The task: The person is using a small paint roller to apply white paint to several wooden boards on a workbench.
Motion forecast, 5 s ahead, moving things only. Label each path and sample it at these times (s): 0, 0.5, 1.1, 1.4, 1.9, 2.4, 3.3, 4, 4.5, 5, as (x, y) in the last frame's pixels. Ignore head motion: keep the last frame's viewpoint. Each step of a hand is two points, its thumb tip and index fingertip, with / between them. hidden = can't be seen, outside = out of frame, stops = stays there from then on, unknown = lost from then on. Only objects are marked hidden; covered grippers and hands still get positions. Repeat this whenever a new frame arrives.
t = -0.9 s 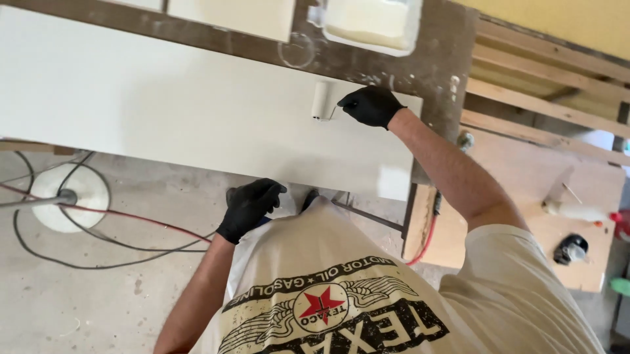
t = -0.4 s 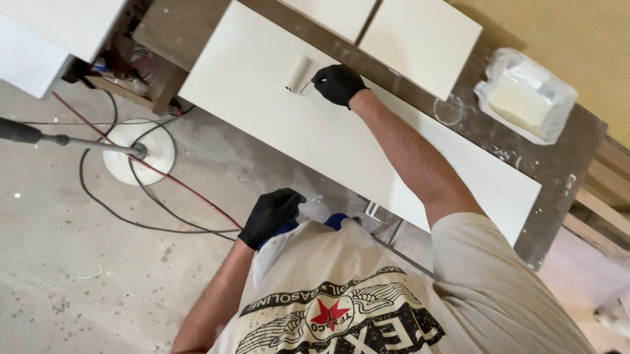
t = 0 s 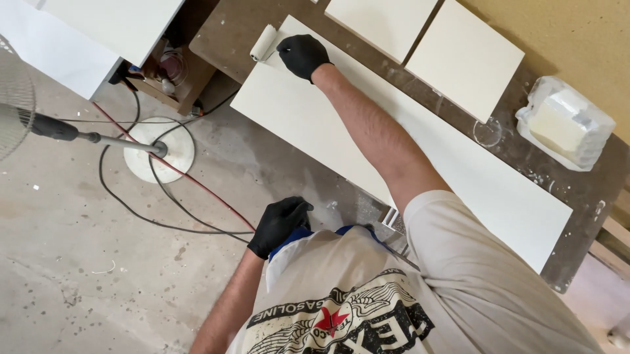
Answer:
small white paint roller: (264, 43) (330, 94) (496, 208) (528, 241) (522, 240) (426, 172) (255, 67) (402, 172) (516, 258) (525, 265)
left hand: (304, 209)/(311, 210) (334, 202)/(334, 203) (443, 242)/(438, 246) (485, 264)/(473, 274) (484, 271)/(476, 274) (409, 245)/(406, 251) (300, 220)/(306, 227) (384, 232)/(381, 240) (475, 278)/(467, 282) (485, 290)/(479, 292)
right hand: (284, 52)/(279, 52) (353, 105)/(349, 109) (516, 226)/(512, 221) (553, 261)/(548, 253) (543, 259)/(542, 253) (444, 187)/(441, 184) (275, 79)/(270, 76) (423, 187)/(420, 185) (537, 280)/(533, 270) (546, 284)/(544, 278)

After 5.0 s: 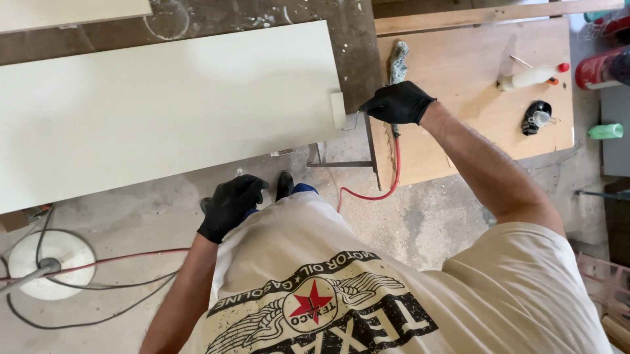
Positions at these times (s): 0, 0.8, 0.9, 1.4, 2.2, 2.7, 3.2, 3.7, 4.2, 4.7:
small white paint roller: (339, 110) (76, 167) (35, 180) outside (167, 154) (338, 122) (350, 117) (230, 140) (6, 187) outside
left hand: (259, 188)/(264, 191) (135, 240)/(130, 236) (109, 245)/(122, 249) (51, 288)/(67, 289) (140, 229)/(147, 235) (233, 192)/(241, 199) (238, 190)/(243, 192) (183, 218)/(188, 219) (83, 265)/(97, 269) (36, 300)/(41, 310)
right hand: (366, 111)/(360, 107) (100, 167)/(109, 164) (57, 175)/(70, 176) outside (189, 157)/(197, 152) (368, 127)/(361, 121) (380, 116)/(372, 112) (255, 144)/(257, 135) (32, 184)/(40, 181) outside

